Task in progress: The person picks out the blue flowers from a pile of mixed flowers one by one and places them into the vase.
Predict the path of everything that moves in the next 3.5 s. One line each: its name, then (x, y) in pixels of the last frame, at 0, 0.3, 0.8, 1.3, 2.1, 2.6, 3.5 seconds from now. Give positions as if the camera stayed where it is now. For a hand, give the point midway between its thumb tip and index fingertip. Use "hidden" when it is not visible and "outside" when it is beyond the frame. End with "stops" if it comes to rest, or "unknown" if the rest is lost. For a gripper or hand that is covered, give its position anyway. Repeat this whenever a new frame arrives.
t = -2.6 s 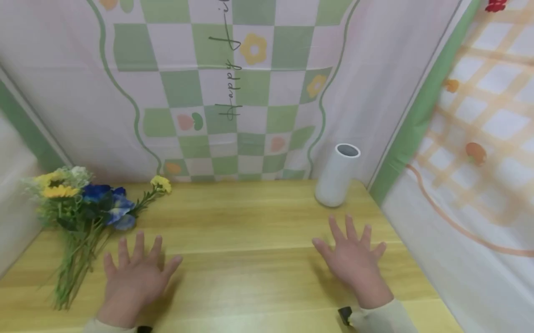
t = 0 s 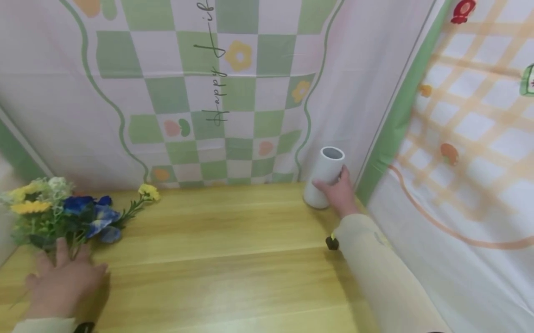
white ceramic vase: (324, 178) (323, 177) (321, 179) (318, 181) (301, 186) (287, 191) (262, 204)
right hand: (341, 171) (336, 172) (333, 174) (330, 176) (311, 182) (297, 187) (271, 201)

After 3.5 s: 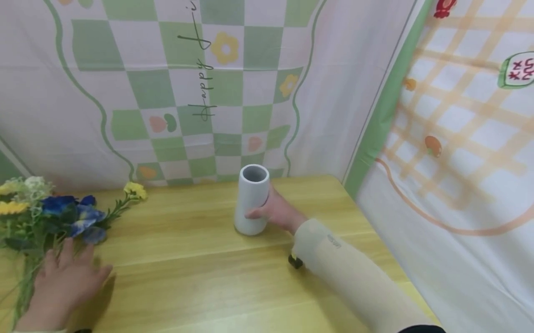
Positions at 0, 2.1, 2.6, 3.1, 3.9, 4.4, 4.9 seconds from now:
white ceramic vase: (252, 200) (223, 214) stops
dark blue rose: (58, 206) (58, 206) (58, 206) (41, 198) (24, 179) (93, 163) outside
left hand: (114, 255) (90, 277) (65, 267) (67, 262) (79, 242) (110, 231) (48, 224)
right hand: (261, 197) (289, 202) (291, 206) (295, 213) (301, 222) (302, 224) (305, 224)

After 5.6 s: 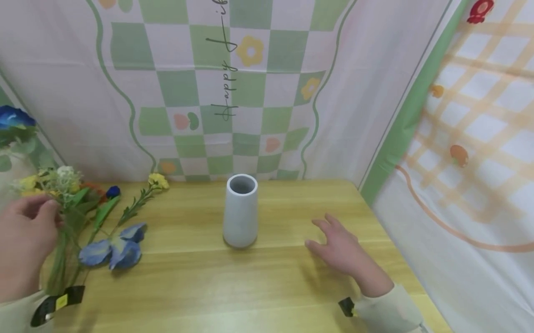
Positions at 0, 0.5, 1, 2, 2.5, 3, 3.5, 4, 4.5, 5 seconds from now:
dark blue rose: (12, 131) (79, 116) (151, 126) (270, 190) (264, 191) (267, 180) (268, 177) (264, 162) (310, 108) (300, 90)
left hand: (55, 202) (108, 194) (175, 206) (250, 244) (264, 254) (263, 249) (266, 247) (265, 250) (255, 255) (249, 255)
right hand: (322, 229) (313, 227) (302, 226) (270, 233) (273, 232) (266, 239) (266, 228) (269, 206) (298, 148) (288, 122)

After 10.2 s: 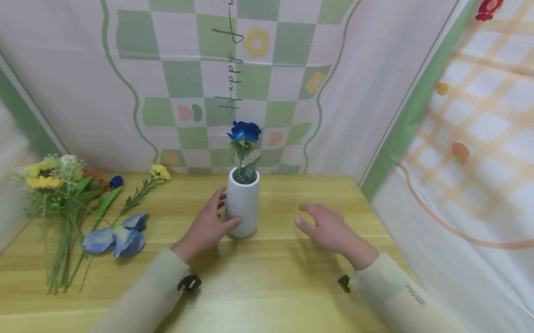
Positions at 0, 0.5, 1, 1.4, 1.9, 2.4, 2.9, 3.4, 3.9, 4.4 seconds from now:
light blue iris: (117, 238) (117, 238) (117, 238) (116, 232) (109, 223) (103, 215) (112, 192) (143, 175) (177, 171) (216, 171)
left hand: (243, 202) (205, 212) (129, 214) (93, 231) unknown
right hand: (309, 213) (319, 217) (332, 225) (339, 236) (345, 243) (346, 245) (346, 247) (338, 252) (310, 250) (265, 263)

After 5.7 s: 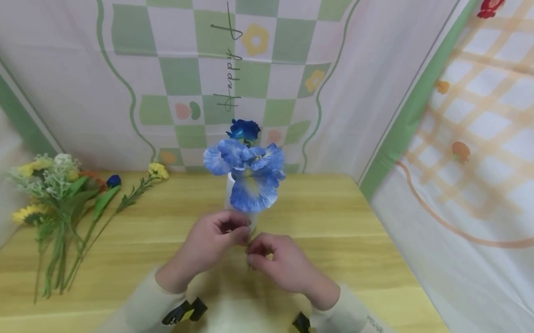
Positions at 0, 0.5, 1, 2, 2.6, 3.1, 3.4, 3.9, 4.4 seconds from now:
light blue iris: (248, 173) (259, 179) (272, 175) (276, 94) (241, 99) (216, 118) (214, 137) (219, 147) (223, 155)
left hand: (262, 228) (267, 235) (267, 241) (247, 193) (249, 188) (248, 189) (248, 189) (250, 192) (250, 194)
right hand: (259, 256) (269, 221) (274, 207) (269, 131) (248, 126) (240, 147) (242, 160) (245, 167) (251, 172)

